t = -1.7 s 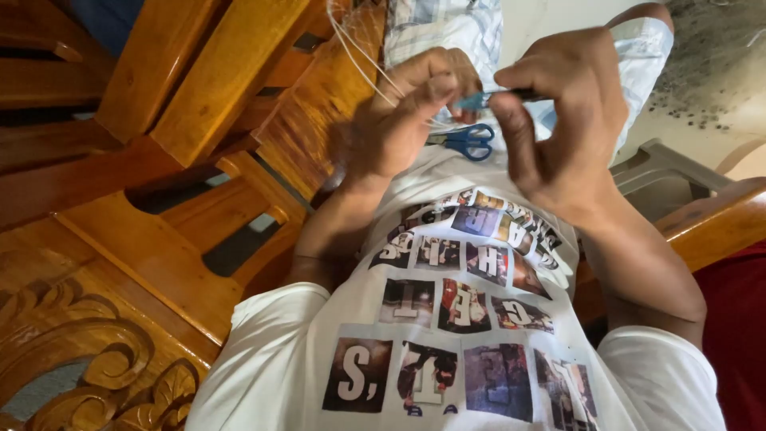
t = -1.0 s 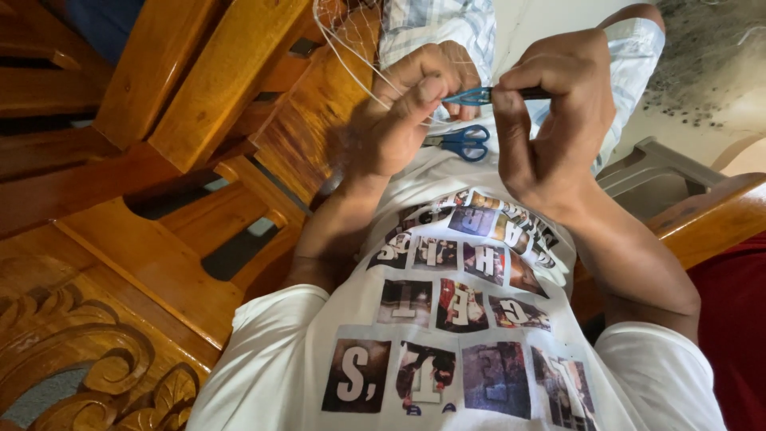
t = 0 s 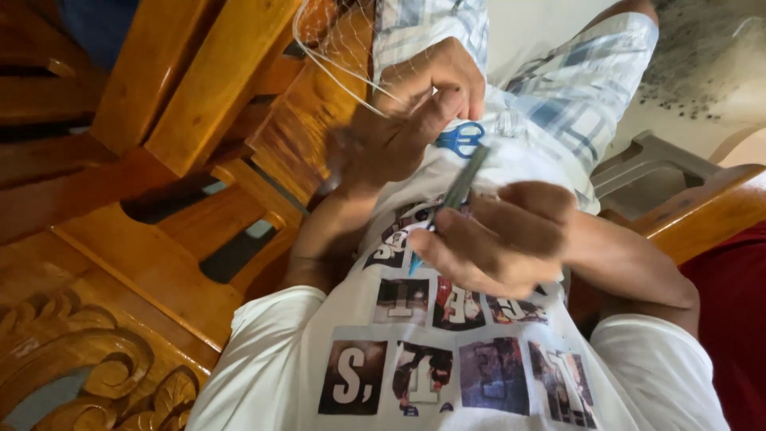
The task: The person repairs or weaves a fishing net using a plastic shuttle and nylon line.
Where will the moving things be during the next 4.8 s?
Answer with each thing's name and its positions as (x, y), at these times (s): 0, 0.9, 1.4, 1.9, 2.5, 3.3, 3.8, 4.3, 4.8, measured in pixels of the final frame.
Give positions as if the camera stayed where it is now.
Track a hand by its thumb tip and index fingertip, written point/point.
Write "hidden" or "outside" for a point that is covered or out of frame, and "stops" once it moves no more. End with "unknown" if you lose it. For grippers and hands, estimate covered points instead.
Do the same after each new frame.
blue plastic netting shuttle: (449, 207) (459, 150) (487, 117) (502, 107) (507, 127) (508, 139) (485, 193) (489, 203) (459, 190)
nylon fishing net with line and floats: (359, 74) (352, 80) (355, 72) (357, 68) (351, 76) (349, 90) (365, 84) (349, 93) (334, 77)
left hand: (457, 101)/(472, 116) (434, 102)/(440, 117) (442, 97)/(434, 96) (451, 88)/(458, 80) (443, 100)/(453, 103) (436, 107)/(444, 116) (457, 109)/(444, 124) (450, 118)/(437, 129) (390, 61)/(410, 64)
right hand: (430, 225)/(420, 230) (454, 147)/(487, 136) (492, 120)/(502, 100) (515, 103)/(520, 86) (499, 140)/(509, 130) (495, 130)/(488, 117) (450, 159)/(451, 150) (446, 161)/(432, 156) (424, 140)/(451, 144)

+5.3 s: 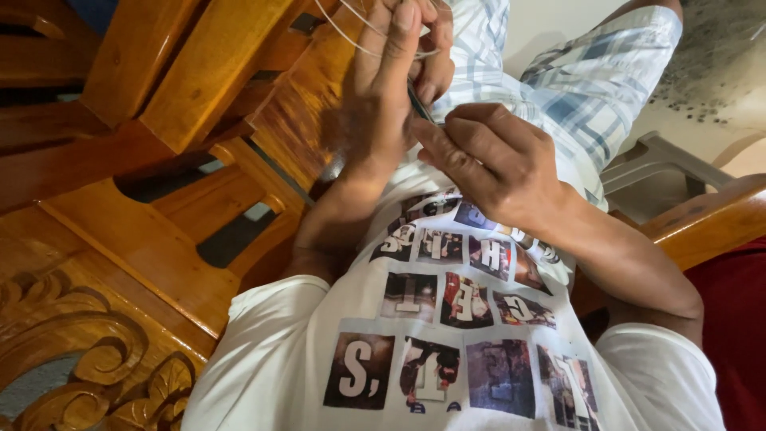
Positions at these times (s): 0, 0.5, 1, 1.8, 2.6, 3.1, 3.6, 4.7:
blue plastic netting shuttle: (426, 116) (414, 144) (421, 164) (446, 177) (448, 173) (450, 173) (450, 169) (449, 164)
blue-handled scissors: hidden hidden (529, 81) (538, 93) (539, 88) (538, 87) (560, 96) (543, 81)
nylon fishing net with line and floats: (365, 29) (350, 30) (375, 41) (410, 64) (417, 61) (417, 59) (420, 58) (412, 56)
left hand: (406, 16)/(436, 24) (409, 32)/(439, 27) (462, 66)/(486, 52) (502, 104)/(517, 89) (503, 95)/(519, 82) (506, 95)/(521, 78) (506, 89)/(524, 79) (500, 80)/(517, 67)
right hand: (418, 148)/(417, 126) (444, 136)/(445, 116) (546, 73)/(525, 69) (512, 92)/(530, 81) (513, 86)/(532, 71) (512, 82)/(533, 69) (526, 104)/(546, 96) (514, 85)/(524, 75)

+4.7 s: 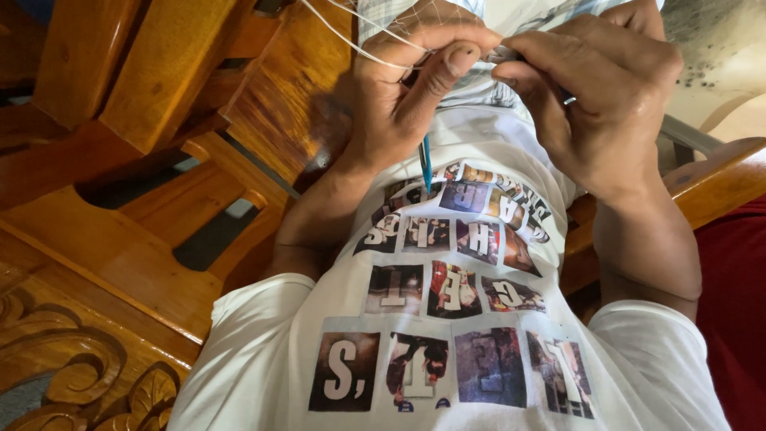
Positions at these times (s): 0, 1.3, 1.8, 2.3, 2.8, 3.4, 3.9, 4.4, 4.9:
blue plastic netting shuttle: (425, 151) (336, 85) (314, 70) (325, 66) hidden hidden hidden hidden outside
blue-handled scissors: (517, 56) hidden hidden (426, 119) stops
nylon fishing net with line and floats: (377, 38) outside outside outside outside outside outside outside outside
left hand: (471, 58)/(489, 42) outside outside outside outside outside outside outside outside
right hand: (489, 62)/(498, 51) (406, 135)/(390, 130) (422, 101)/(443, 94) (457, 73)/(476, 72) (417, 38)/(357, 2) unknown

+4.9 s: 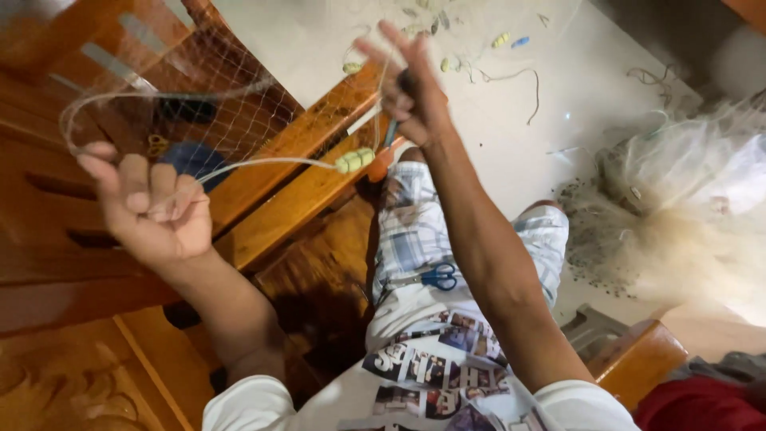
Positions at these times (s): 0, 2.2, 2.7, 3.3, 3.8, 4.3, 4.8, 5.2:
blue plastic netting shuttle: (395, 117) (500, 188) (499, 184) (498, 187) (500, 189) (479, 188) (460, 205) (472, 206)
nylon fishing net with line and floats: (251, 150) (355, 152) (367, 148) (354, 153) (350, 159) (385, 122) (429, 169) (417, 167)
right hand: (428, 41)/(381, 27) (543, 142)/(523, 150) (545, 135)/(524, 142) (538, 145)/(517, 150) (536, 155)/(515, 159) (518, 141)/(497, 146) (479, 160)/(474, 156) (474, 155)/(469, 150)

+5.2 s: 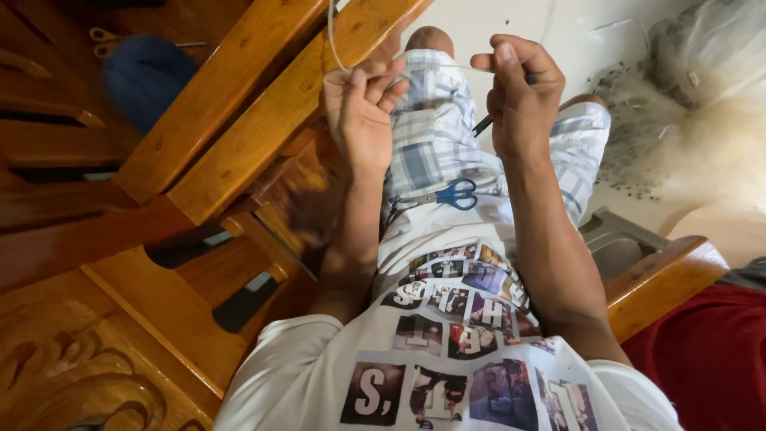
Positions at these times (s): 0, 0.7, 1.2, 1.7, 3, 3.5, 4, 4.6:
blue plastic netting shuttle: (491, 120) (476, 132) (476, 145) (483, 145) (499, 149) (533, 159) (508, 153) (497, 173)
nylon fishing net with line and floats: (425, 65) (393, 64) (343, 71) (293, 77) hidden (609, 88) (391, 102) (401, 107)
left hand: (359, 79)/(357, 73) (405, 115)/(408, 96) (342, 102)/(353, 91) (316, 91)/(328, 78) (272, 91)/(251, 66) (389, 78)/(401, 65) (431, 131)/(428, 124) (435, 135)/(424, 122)
right hand: (503, 49)/(496, 41) (460, 138)/(447, 90) (469, 110)/(470, 114) (512, 90)/(505, 104) (503, 108)/(533, 110) (544, 121)/(580, 129) (560, 100)/(535, 72) (499, 134)/(505, 145)

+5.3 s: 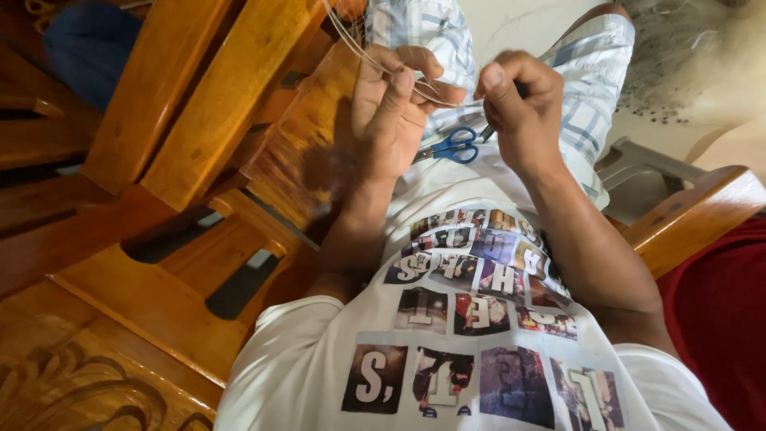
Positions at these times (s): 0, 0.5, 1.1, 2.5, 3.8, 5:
blue plastic netting shuttle: (492, 129) (493, 109) (499, 116) (491, 123) hidden hidden
blue-handled scissors: (445, 148) (445, 148) (445, 148) (445, 148) (435, 146) (490, 94)
nylon fishing net with line and floats: (381, 65) (348, 54) (439, 79) (445, 78) (371, 80) (364, 88)
left hand: (407, 80)/(405, 67) (380, 60)/(373, 46) (371, 52)/(397, 76) (392, 68)/(406, 91) (385, 119)/(398, 109) (382, 134)/(384, 118)
right hand: (490, 73)/(491, 88) (505, 40)/(519, 43) (531, 57)/(544, 60) (513, 51)/(503, 63) (459, 158)/(453, 151) (455, 108)/(473, 92)

